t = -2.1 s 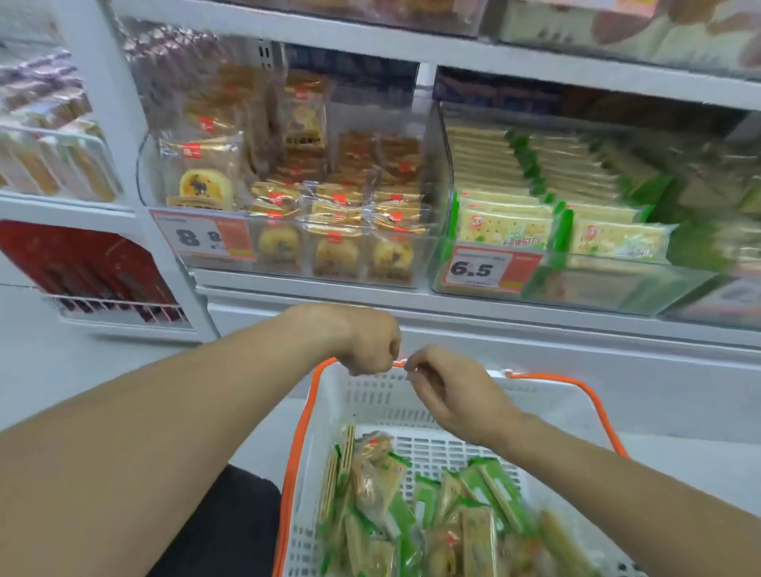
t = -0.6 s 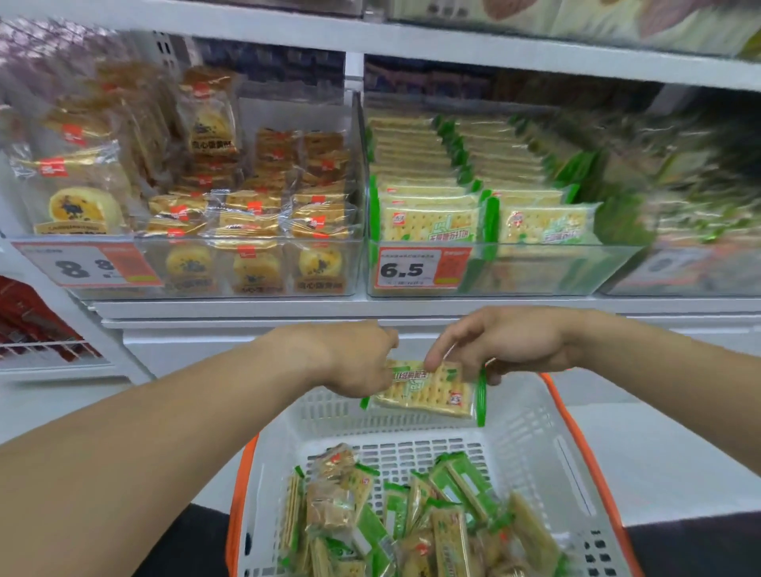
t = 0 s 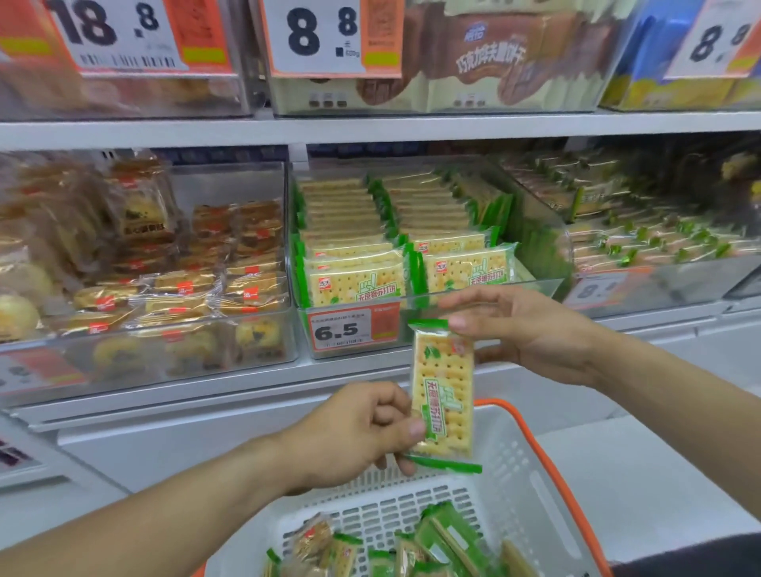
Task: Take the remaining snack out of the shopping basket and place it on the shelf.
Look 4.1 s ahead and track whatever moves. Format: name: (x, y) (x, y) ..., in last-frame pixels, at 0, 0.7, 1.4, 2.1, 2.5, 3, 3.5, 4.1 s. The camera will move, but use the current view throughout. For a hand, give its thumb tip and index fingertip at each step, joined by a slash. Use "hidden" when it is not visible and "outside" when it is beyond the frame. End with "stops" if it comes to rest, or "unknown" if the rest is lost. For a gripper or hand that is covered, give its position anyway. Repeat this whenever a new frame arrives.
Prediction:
green-edged cracker packet: (442, 395) (560, 204) (524, 238) (534, 246) stops
green-edged cracker packet: (458, 538) (458, 538) (458, 538) (458, 538) (454, 526) (445, 470) (431, 431) (426, 380)
left hand: (423, 423)/(411, 428) (419, 358)/(432, 341) (415, 366)/(432, 359) (390, 454)/(380, 446) (382, 453)/(368, 447) (375, 449)/(359, 449) (385, 464)/(382, 430) (404, 386)/(401, 382)
right hand: (453, 332)/(437, 310) (542, 223)/(579, 172) (522, 238)/(545, 233) (433, 445)/(445, 442) (460, 540)/(470, 513) (429, 462)/(450, 475) (428, 405)/(412, 437) (467, 342)/(453, 326)

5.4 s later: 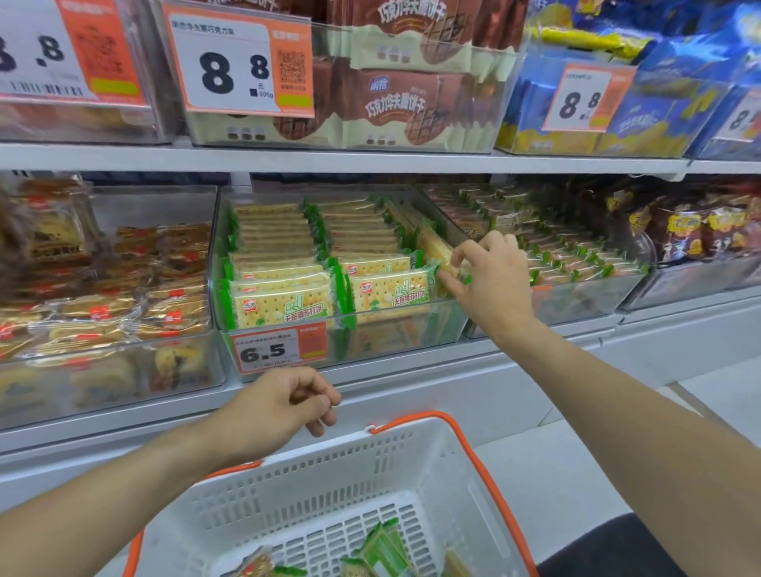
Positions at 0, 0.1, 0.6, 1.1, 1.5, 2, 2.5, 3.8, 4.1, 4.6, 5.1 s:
green-edged cracker packet: (438, 250) (439, 251) (439, 263) (441, 268) (441, 268) (441, 268) (441, 268) (441, 268) (441, 268) hidden hidden
green-edged cracker packet: (386, 552) (386, 552) (386, 552) (386, 552) (386, 552) (378, 557) (356, 488) (327, 390) (329, 389) (426, 258) (434, 249)
left hand: (323, 399)/(333, 404) (321, 406)/(329, 412) (333, 428)/(337, 433) (322, 440)/(322, 441) (321, 474)/(316, 472) (315, 477)/(306, 473) (314, 490)/(302, 483) (281, 393)/(301, 335) (295, 365)/(308, 358) (285, 350)/(284, 328) (316, 355)/(295, 320)
right hand: (441, 272)/(458, 267) (443, 274)/(457, 268) (470, 269)/(455, 255) (430, 302)/(425, 296) (397, 519)/(381, 500) (396, 576)/(403, 557) (346, 472)/(367, 484) (353, 413)/(348, 375) (352, 406)/(352, 369) (424, 277)/(448, 252) (434, 252)/(442, 235)

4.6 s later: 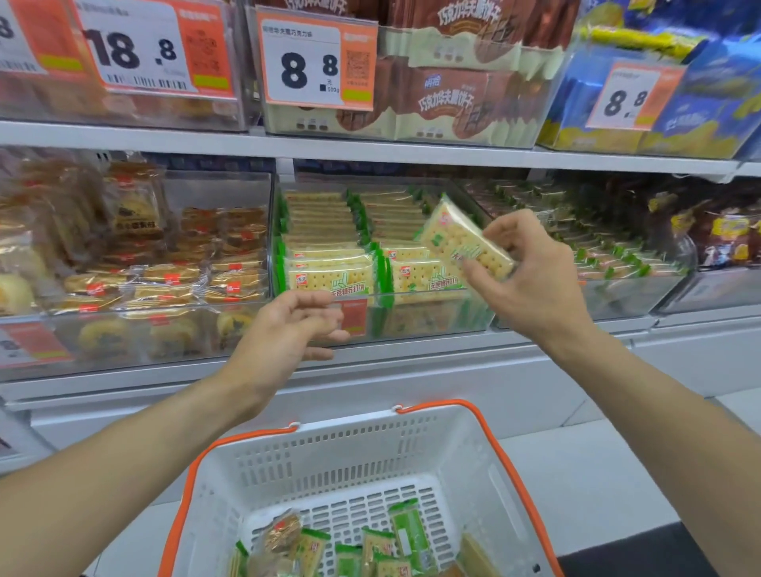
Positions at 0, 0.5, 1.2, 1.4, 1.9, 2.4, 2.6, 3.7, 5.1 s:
green-edged cracker packet: outside outside outside outside outside outside outside (368, 419) (378, 343)
left hand: (333, 319)/(332, 301) (358, 328)/(341, 296) (358, 327)/(348, 299) (354, 327)/(348, 301) (366, 384)/(361, 397) (354, 438)/(339, 440) (355, 439)/(339, 441) (376, 426)/(367, 429) (361, 332)/(361, 334)
right hand: (463, 261)/(487, 238) (471, 242)/(480, 226) (473, 257)/(469, 240) (477, 259)/(469, 244) (376, 392)/(373, 391) outside/(390, 539) outside/(392, 549) (386, 417)/(372, 378) (363, 361)/(360, 308)

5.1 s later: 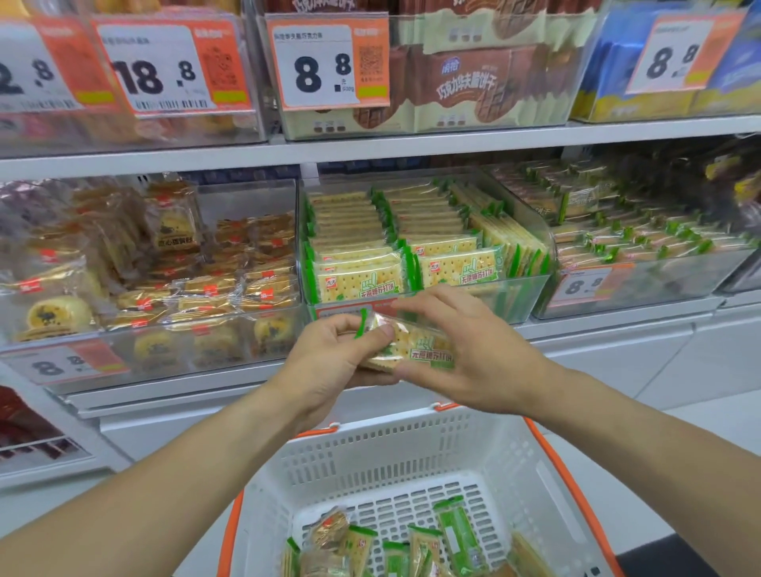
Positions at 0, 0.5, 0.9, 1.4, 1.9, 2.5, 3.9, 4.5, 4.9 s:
green-edged cracker packet: (410, 344) (403, 252) (334, 205) (333, 197) (342, 194) stops
egg yolk pastry in clear and gold wrapper: (323, 564) (323, 564) (323, 564) (323, 564) (323, 564) (316, 567) (418, 359) (369, 346) (220, 259)
left hand: (392, 332)/(392, 334) (349, 292)/(360, 294) (348, 306)/(354, 302) (357, 311)/(360, 316) (346, 426)/(340, 446) (357, 439)/(337, 456) (381, 328)/(379, 338) (304, 298)/(312, 313) (227, 345)/(206, 378)
right hand: (396, 362)/(389, 308) (412, 279)/(397, 245) (351, 216)/(327, 191) (349, 213)/(328, 192) (363, 446)/(370, 456) outside/(322, 560) (450, 397)/(428, 370) (393, 367)/(394, 331) (235, 277)/(250, 261)

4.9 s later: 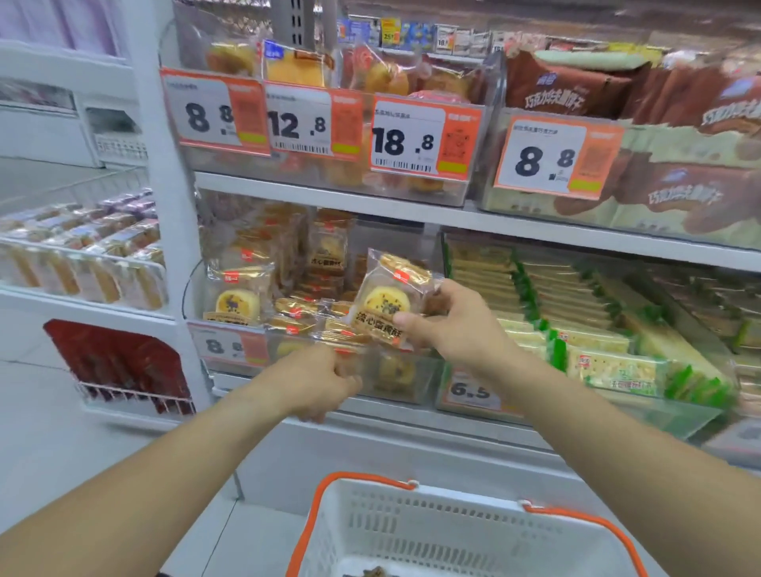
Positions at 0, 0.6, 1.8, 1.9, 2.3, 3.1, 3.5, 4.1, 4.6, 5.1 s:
egg yolk pastry in clear and gold wrapper: (390, 300) (317, 259) stops
green-edged cracker packet: hidden hidden hidden hidden outside (504, 506) (519, 440) (508, 288) (476, 270) (483, 271)
left hand: (361, 375)/(335, 400) (354, 398)/(327, 417) (400, 446)/(378, 450) (405, 445)/(382, 448) (421, 466)/(392, 474) (500, 459)/(489, 458) (527, 420)/(502, 406) (473, 384)/(476, 391) (466, 391)/(457, 409) (462, 446)/(456, 460)
right hand: (395, 318)/(409, 306) (320, 262)/(343, 254) outside outside outside (551, 504)/(529, 504) (532, 492)/(519, 400) (523, 313)/(525, 274) (507, 292)/(476, 259) (482, 440)/(489, 450)

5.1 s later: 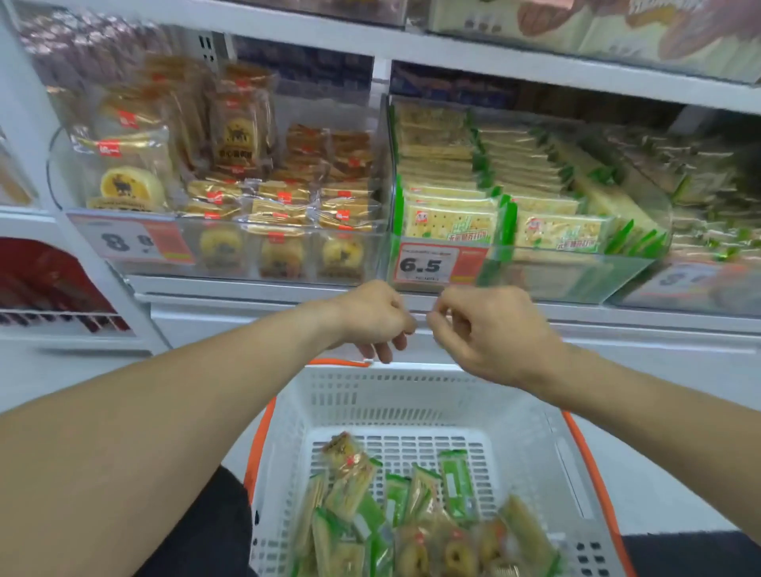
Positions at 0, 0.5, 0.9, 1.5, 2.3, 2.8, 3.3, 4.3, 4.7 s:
egg yolk pastry in clear and gold wrapper: (342, 452) (342, 452) (340, 457) (393, 410) (319, 249) (230, 129) (228, 142) stops
green-edged cracker packet: (352, 489) (352, 489) (352, 489) (352, 489) (352, 489) (352, 489) (352, 489) (339, 489) (367, 405)
left hand: (415, 321)/(409, 336) (425, 369)/(395, 380) (416, 364)/(385, 371) (406, 378)/(391, 346) (263, 205)/(287, 241) (263, 258)/(260, 278) (299, 301)/(275, 325) (303, 345)/(292, 354) (370, 351)/(357, 333)
right hand: (434, 311)/(441, 320) (351, 478)/(372, 451) (342, 460)/(350, 473) (395, 375)/(390, 375) (335, 256)/(346, 240) (238, 121)/(259, 135) (238, 123)/(265, 129) (343, 490)/(354, 449) (371, 397)/(368, 362)

